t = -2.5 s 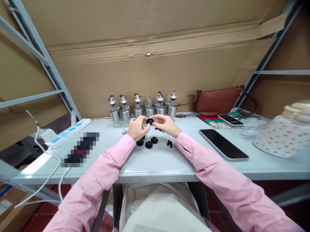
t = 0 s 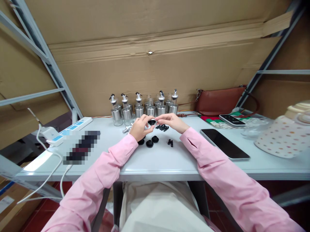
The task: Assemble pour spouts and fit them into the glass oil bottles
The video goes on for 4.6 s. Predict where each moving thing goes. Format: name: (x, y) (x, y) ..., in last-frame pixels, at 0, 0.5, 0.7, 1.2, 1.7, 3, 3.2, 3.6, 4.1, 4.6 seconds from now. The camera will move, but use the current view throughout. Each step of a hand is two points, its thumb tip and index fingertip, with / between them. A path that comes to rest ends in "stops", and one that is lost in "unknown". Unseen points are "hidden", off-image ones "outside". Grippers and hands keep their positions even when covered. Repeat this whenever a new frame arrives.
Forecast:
small black spout lever: hidden (167, 125) (167, 125) (171, 125) (171, 126) (155, 118) stops
right hand: (157, 122)/(153, 120) (172, 124)/(164, 123) (171, 125)/(165, 124) (175, 127)/(173, 127) (175, 127)/(173, 126) (156, 122)/(159, 120) (155, 122)/(159, 120) (154, 123)/(158, 121) (154, 124)/(157, 121) (154, 123)/(155, 122)

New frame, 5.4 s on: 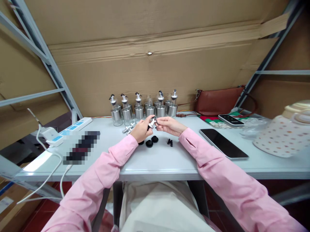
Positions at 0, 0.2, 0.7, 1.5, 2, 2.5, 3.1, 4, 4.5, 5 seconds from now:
silver pour spout with black base: (152, 124) (152, 124) (152, 124) (152, 124) (152, 124) (152, 125) (154, 126) (152, 125) (157, 120) (173, 118)
small black spout lever: (155, 119) (155, 119) (155, 119) (156, 119) (156, 119) (156, 119) (158, 121) (154, 120) (159, 116) (175, 114)
left hand: (148, 129)/(154, 116) (148, 130)/(154, 117) (148, 130)/(154, 118) (148, 129)/(154, 116) (148, 129)/(154, 117) (148, 129)/(154, 116) (150, 132)/(157, 119) (149, 132)/(153, 118) (151, 125)/(153, 118) (149, 106)/(149, 96)
right hand: (157, 122)/(155, 123) (157, 124)/(154, 123) (157, 124)/(153, 122) (158, 123)/(155, 121) (158, 123)/(154, 122) (160, 121)/(153, 121) (160, 125)/(154, 123) (156, 124)/(151, 123) (159, 115)/(159, 117) (172, 111)/(177, 119)

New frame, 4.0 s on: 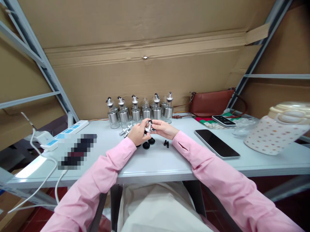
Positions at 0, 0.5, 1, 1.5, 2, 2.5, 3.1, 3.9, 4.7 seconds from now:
silver pour spout with black base: (148, 127) (153, 122) (169, 120) (172, 117) (172, 116) (162, 120) (157, 123) (157, 131) (144, 91)
small black spout lever: (151, 122) (156, 118) (170, 116) (175, 113) (177, 109) (164, 111) hidden hidden (143, 85)
glass oil bottle with steel sleeve: (147, 113) (147, 113) (147, 113) (148, 111) (155, 133) (158, 149) (156, 150) (157, 154) (147, 108)
left hand: (146, 134)/(150, 120) (147, 127)/(150, 120) (145, 108)/(145, 99) (149, 100)/(149, 99) (155, 115)/(153, 115) (158, 136)/(151, 127) (158, 137)/(153, 123) (159, 139)/(155, 131) (147, 100)/(142, 94)
right hand: (152, 126)/(148, 125) (155, 118)/(155, 119) (168, 113)/(173, 121) (172, 109)/(176, 117) (173, 104)/(175, 99) (160, 103)/(159, 99) (151, 111)/(148, 114) (152, 119)/(152, 123) (168, 136)/(166, 139)

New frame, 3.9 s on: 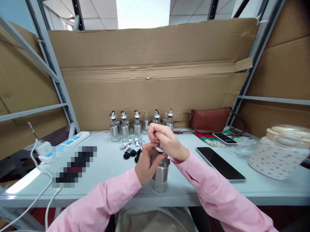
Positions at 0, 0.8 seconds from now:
silver pour spout with black base: (159, 148) (147, 107)
glass oil bottle with steel sleeve: (159, 173) (150, 125)
left hand: (161, 156)/(157, 147) (149, 115)/(145, 110)
right hand: (154, 136)/(155, 140) (169, 153)/(168, 156)

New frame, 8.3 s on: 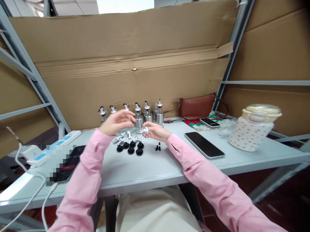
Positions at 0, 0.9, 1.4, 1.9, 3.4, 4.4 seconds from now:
silver pour spout body: (145, 131) (140, 134) (143, 134) (142, 133) (143, 135) (146, 137)
small black spout plug: hidden (159, 144) (149, 134) (146, 130) stops
left hand: (135, 128)/(137, 121) (143, 133)/(142, 132) (145, 135)/(146, 132) (146, 135)/(141, 129) (147, 136)/(145, 132) (145, 133)/(144, 128)
right hand: (144, 130)/(144, 127) (162, 146)/(158, 143) (151, 136)/(149, 135) (148, 129)/(146, 130) (148, 130)/(146, 131) (145, 129)/(143, 136)

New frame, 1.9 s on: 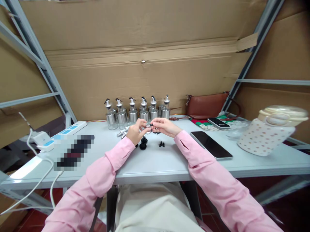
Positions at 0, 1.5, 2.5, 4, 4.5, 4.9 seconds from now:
silver pour spout body: (147, 127) (147, 129) (151, 132) (154, 121) (153, 119) (151, 120)
round black spout base: hidden hidden hidden (147, 132) (147, 126) (148, 125)
left hand: (151, 129)/(146, 124) (152, 131)/(150, 127) (150, 127)/(149, 122) (147, 135)/(145, 134) (145, 129)/(145, 130) (145, 129)/(145, 130)
right hand: (153, 124)/(152, 124) (153, 125)/(152, 126) (151, 124)/(148, 130) (155, 115)/(152, 118) (157, 116)/(153, 116) (155, 118)/(151, 118)

